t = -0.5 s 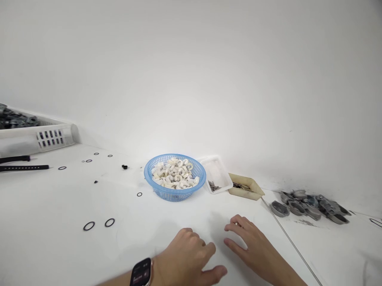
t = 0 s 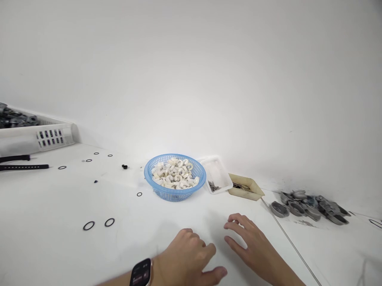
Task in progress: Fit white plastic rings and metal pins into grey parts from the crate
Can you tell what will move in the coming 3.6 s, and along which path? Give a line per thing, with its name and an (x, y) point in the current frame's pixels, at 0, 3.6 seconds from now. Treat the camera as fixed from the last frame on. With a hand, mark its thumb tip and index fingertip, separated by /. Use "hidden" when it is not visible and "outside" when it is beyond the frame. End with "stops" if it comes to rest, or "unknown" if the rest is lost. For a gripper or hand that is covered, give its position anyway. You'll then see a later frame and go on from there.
right hand: (228, 237)/(225, 233) (219, 215)/(219, 226)

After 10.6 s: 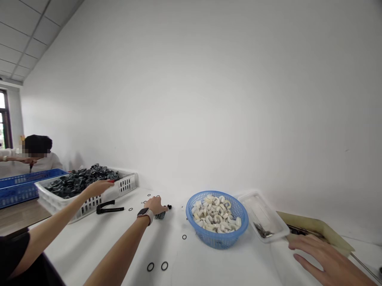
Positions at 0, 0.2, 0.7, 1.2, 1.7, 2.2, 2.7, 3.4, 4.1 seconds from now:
grey metal carburetor body: (160, 214) (161, 213) (214, 234) (259, 279) outside outside outside outside outside
white plastic ring: hidden hidden hidden hidden hidden hidden hidden (251, 280) outside
left hand: (164, 203)/(162, 200) (167, 204)/(164, 201) (209, 222)/(209, 209) (229, 241)/(242, 233) outside/(253, 276) outside outside outside outside
right hand: (295, 257)/(288, 248) (296, 258)/(288, 248) (244, 274)/(235, 215) outside/(259, 273) outside (231, 214)/(227, 213) (215, 211)/(215, 207) (250, 272)/(247, 263) (261, 284)/outside

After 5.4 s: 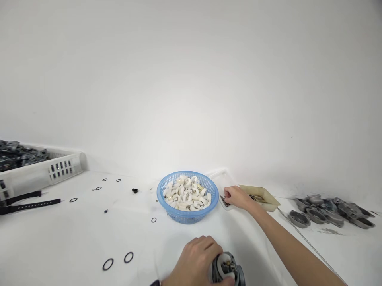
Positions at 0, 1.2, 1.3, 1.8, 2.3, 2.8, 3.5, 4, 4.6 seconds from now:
left hand: (225, 281)/(220, 261) (231, 270)/(232, 256) (231, 270)/(232, 257) (230, 269)/(230, 259) (230, 268)/(230, 258) (231, 268)/(230, 254) stops
right hand: (222, 198)/(223, 194) (234, 253)/(232, 248) (234, 253)/(230, 248) (239, 276)/(230, 252) (238, 274)/(233, 256) (238, 273)/(232, 257) (237, 274)/(233, 261) stops

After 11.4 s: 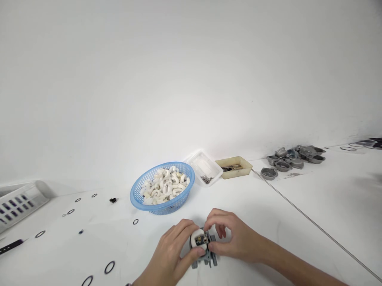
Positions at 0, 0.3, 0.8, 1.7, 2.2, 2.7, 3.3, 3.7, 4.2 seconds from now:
grey metal carburetor body: (204, 247) (204, 247) (203, 245) (271, 163) (369, 187) (371, 195) hidden hidden hidden
white plastic ring: (199, 239) (199, 239) (199, 240) (268, 159) hidden hidden hidden hidden hidden
right hand: (212, 248)/(205, 235) (216, 252)/(200, 224) (214, 275)/(196, 220) (266, 162)/(269, 149) (378, 150)/outside (333, 127)/(340, 123) (230, 201)/(225, 196) (224, 217)/(218, 213) (226, 214)/(220, 212)

